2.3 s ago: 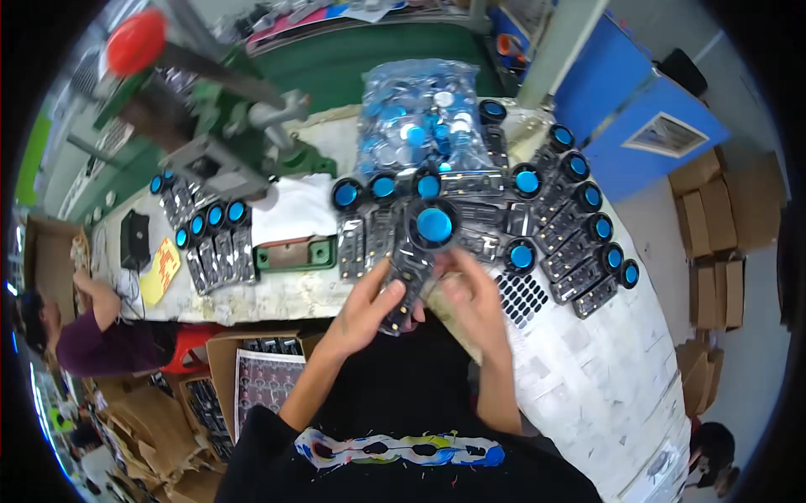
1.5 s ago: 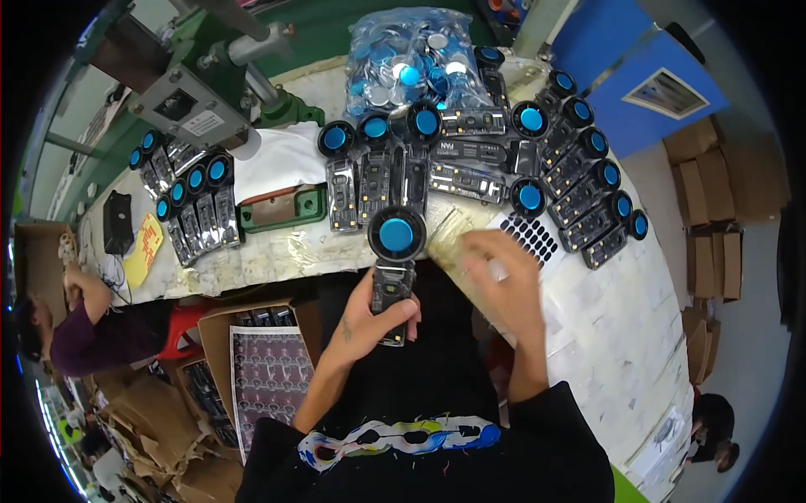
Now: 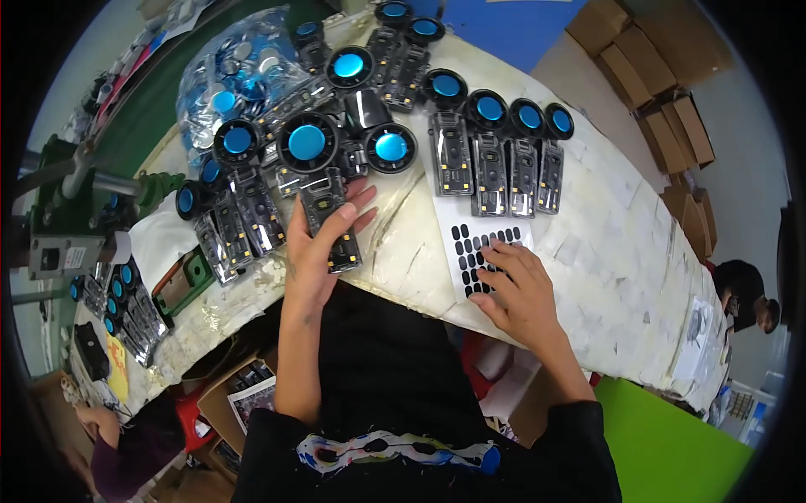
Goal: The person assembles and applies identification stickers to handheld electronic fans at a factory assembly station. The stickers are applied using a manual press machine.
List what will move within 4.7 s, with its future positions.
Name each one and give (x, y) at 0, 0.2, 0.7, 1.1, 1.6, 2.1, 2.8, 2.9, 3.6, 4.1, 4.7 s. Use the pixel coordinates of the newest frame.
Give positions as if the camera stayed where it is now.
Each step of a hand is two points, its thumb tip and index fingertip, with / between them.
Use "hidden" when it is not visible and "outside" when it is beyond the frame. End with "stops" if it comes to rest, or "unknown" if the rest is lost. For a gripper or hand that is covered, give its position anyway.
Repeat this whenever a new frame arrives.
handheld fan with blue cap: (320, 189) (339, 201) (396, 251) (393, 252) (399, 253) (389, 259) (376, 262) (366, 264) (384, 282) (607, 273) (613, 272)
left hand: (354, 206)/(346, 177) (368, 226)/(360, 200) (415, 279)/(412, 247) (415, 286)/(405, 251) (405, 303)/(392, 244) (400, 306)/(384, 246) (380, 297)/(392, 247) (371, 292)/(390, 252) (374, 327)/(383, 268) (464, 232)/(458, 191) (472, 251)/(475, 221)
right hand: (472, 299)/(480, 275) (486, 270)/(491, 250) (479, 244)/(474, 229) (482, 239)/(484, 231) (419, 291)/(423, 283) (406, 292)/(411, 286) (433, 276)/(444, 270) (430, 277)/(440, 271) (380, 325)/(396, 277) (612, 276)/(625, 271) (547, 162)/(570, 160)

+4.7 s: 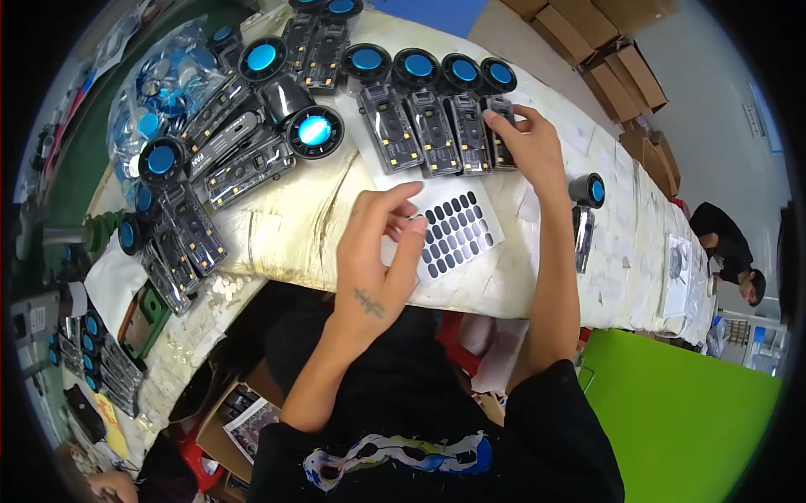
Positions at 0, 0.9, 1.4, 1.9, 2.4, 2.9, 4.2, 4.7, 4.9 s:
handheld fan with blue cap: (500, 112) (315, 268) (326, 248) (341, 252) (340, 252) (343, 252) (565, 219) stops
handheld fan with blue cap: (466, 111) (466, 111) (466, 111) (466, 111) (466, 111) (466, 111) (466, 111) (398, 194) (319, 272)
left hand: (420, 223)/(417, 189) (320, 275)/(332, 247) (306, 271)/(338, 238) (317, 281)/(332, 229) (315, 282)/(332, 230) (313, 280)/(333, 231) (399, 272)/(411, 233) (383, 265)/(383, 203) (338, 293)/(344, 237)
right hand: (488, 117)/(514, 113) (421, 213)/(417, 203) (423, 228)/(426, 222) (379, 277)/(384, 271) (377, 280)/(382, 274) (374, 274)/(382, 268) (470, 180)/(498, 138) (452, 301)/(462, 232) (431, 279)/(423, 247)

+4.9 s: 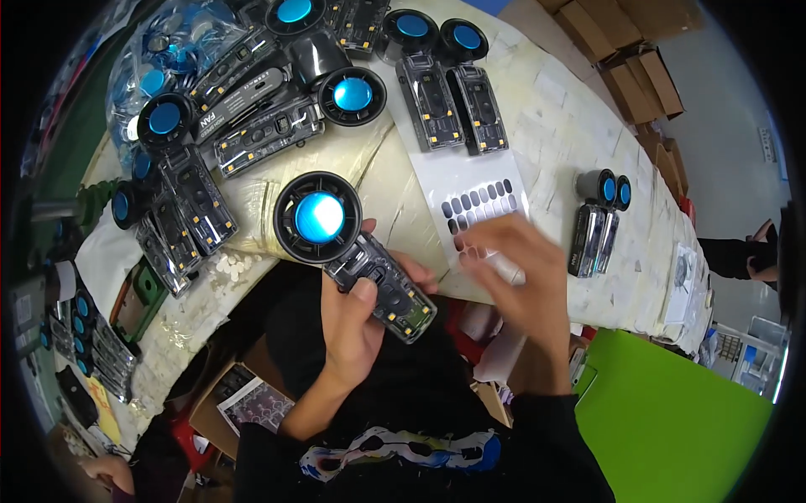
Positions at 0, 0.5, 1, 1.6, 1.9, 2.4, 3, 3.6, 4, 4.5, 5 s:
handheld fan with blue cap: (354, 255) (343, 255) (354, 243) (358, 245) (362, 247) (356, 248) (450, 222) (580, 200) stops
handheld fan with blue cap: (474, 86) (474, 86) (474, 86) (474, 86) (474, 86) (474, 86) (474, 86) (474, 86) (460, 165) (376, 244) (368, 243)
left hand: (369, 279)/(373, 217) (357, 276)/(367, 220) (318, 254)/(389, 214) (311, 260)/(373, 203) (318, 259)/(375, 207) (318, 255)/(379, 211) (459, 264)/(451, 205) (412, 245)/(430, 201) (397, 226)/(420, 178) (340, 240)/(399, 211) (312, 251)/(406, 199)
right hand: (462, 269)/(458, 234) (465, 214)/(460, 202) (433, 261)/(436, 252) (404, 271)/(412, 265) (405, 274)/(415, 269) (415, 259)/(425, 254) (445, 313)/(479, 243) (486, 157)/(525, 115) (497, 278)/(512, 227) (476, 215)/(468, 199) (475, 216)/(480, 207)

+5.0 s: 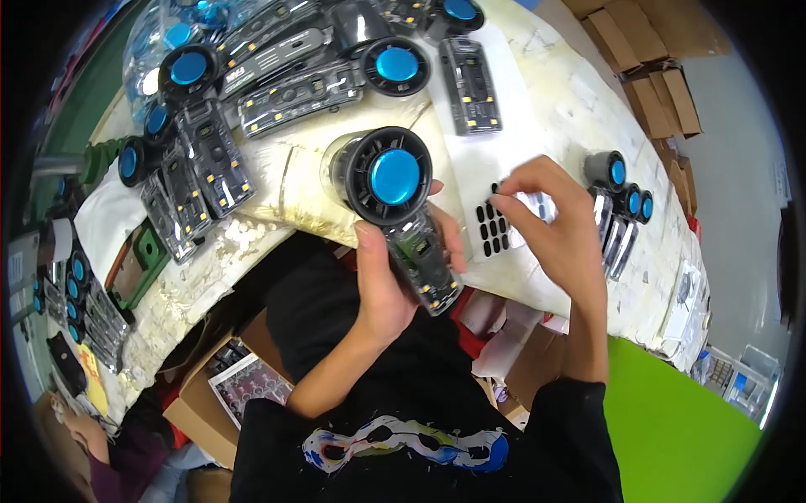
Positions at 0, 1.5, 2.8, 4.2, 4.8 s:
handheld fan with blue cap: (404, 218) (394, 232) (598, 183) (594, 177) (594, 177)
handheld fan with blue cap: (465, 60) (465, 60) (465, 60) (432, 194) (419, 196)
left hand: (340, 221)/(438, 180) (306, 261)/(430, 190) (461, 225)/(460, 167) (405, 188)/(445, 182) (391, 195)/(427, 159)
right hand: (504, 206)/(510, 196) (432, 261)/(449, 257) (569, 196)/(606, 183) (514, 197)/(518, 191) (455, 228)/(461, 229)

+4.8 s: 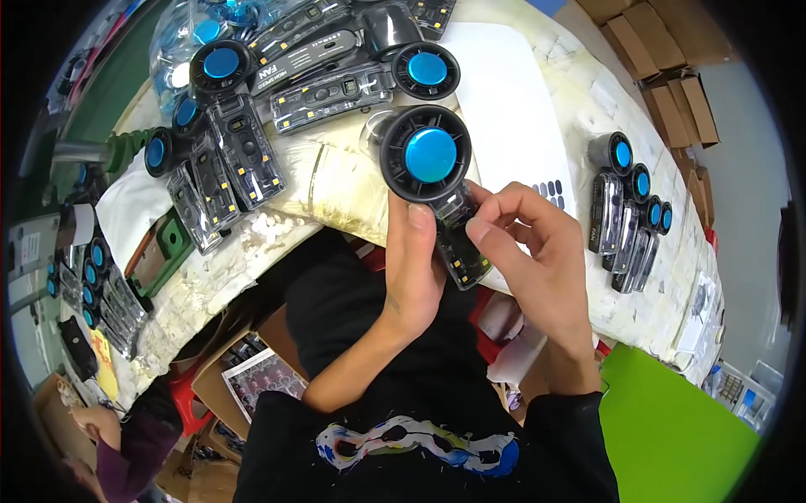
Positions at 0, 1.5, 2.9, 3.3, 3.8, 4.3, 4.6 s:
handheld fan with blue cap: (442, 197) (326, 176) (515, 197) (681, 263) (668, 248) stops
handheld fan with blue cap: (364, 88) (364, 88) (364, 88) (364, 88) (364, 88) (466, 120) (466, 225)
left hand: (414, 196)/(448, 163) (360, 203)/(328, 145) (498, 250)/(486, 194) (431, 225)/(445, 198) (406, 213)/(416, 184) (307, 225)/(371, 218) (424, 212)/(460, 180)
right hand: (475, 230)/(481, 231) (385, 184)/(399, 173) (525, 256)/(534, 207) (659, 284)/(675, 277) (568, 162)/(586, 123) (513, 130)/(515, 59) (540, 188)/(533, 144)

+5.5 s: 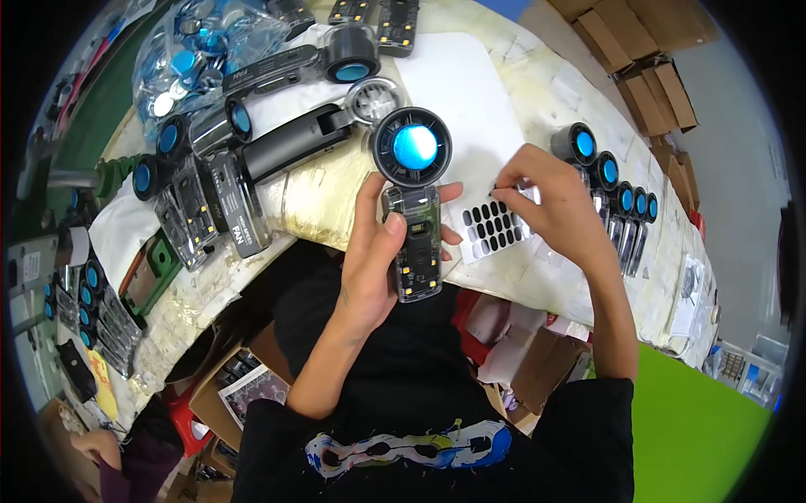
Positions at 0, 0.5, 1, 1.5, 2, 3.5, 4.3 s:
handheld fan with blue cap: (413, 202) (404, 203) (397, 205) (391, 210) (381, 208) (655, 234) (655, 234)
handheld fan with blue cap: (322, 128) (322, 128) (322, 128) (322, 128) (322, 128) (379, 152) (405, 167)
left hand: (395, 210)/(394, 162) (391, 218)/(380, 162) (385, 220)/(376, 166) (360, 222)/(399, 180) (400, 238)/(401, 194) (348, 151)/(394, 125) (387, 172)/(425, 148)
right hand: (502, 195)/(505, 186) (435, 236)/(439, 232) (423, 237)/(430, 235) (422, 236)/(436, 236) (454, 277)/(472, 263) (508, 198)/(502, 185) (514, 183)/(518, 178)

